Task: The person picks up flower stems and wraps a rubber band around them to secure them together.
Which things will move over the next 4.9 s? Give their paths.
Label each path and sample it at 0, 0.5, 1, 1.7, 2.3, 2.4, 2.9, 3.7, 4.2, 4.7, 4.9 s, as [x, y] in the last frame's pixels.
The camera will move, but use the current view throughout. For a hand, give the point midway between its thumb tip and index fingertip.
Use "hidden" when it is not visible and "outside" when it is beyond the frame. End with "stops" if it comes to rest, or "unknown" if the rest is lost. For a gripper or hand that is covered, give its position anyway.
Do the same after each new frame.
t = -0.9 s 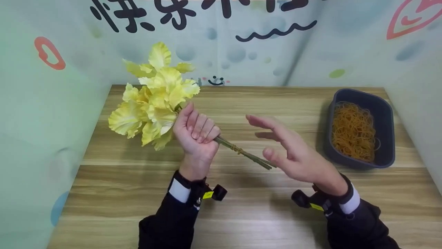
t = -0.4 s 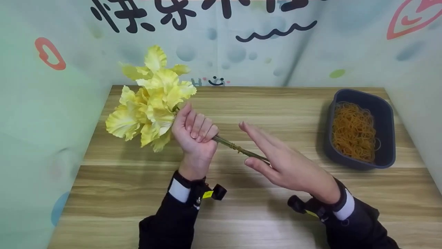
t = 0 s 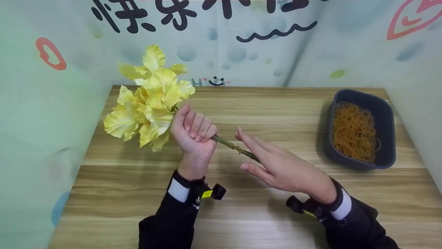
bunch of yellow artificial flowers: [169, 107] [169, 107] [170, 104] [171, 101] [175, 100] [177, 97] [191, 77] [210, 69] [237, 76] [247, 83] [248, 88]
left hand: [186, 111] [186, 111] [189, 111] [196, 106] [209, 98] [212, 96] [219, 91] [228, 94] [242, 100] [249, 106] [250, 108]
right hand: [239, 142] [238, 146] [241, 150] [247, 148] [251, 140] [252, 138] [256, 132] [244, 146] [244, 154] [246, 156] [247, 158]

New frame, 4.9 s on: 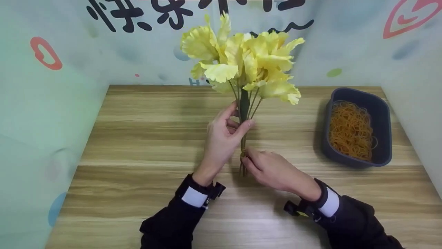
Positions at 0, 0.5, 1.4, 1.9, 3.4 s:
bunch of yellow artificial flowers: [244, 87] [247, 102] [239, 115] stops
left hand: [247, 107] [243, 120] [241, 133] stops
right hand: [245, 157] [246, 159] [243, 162] stops

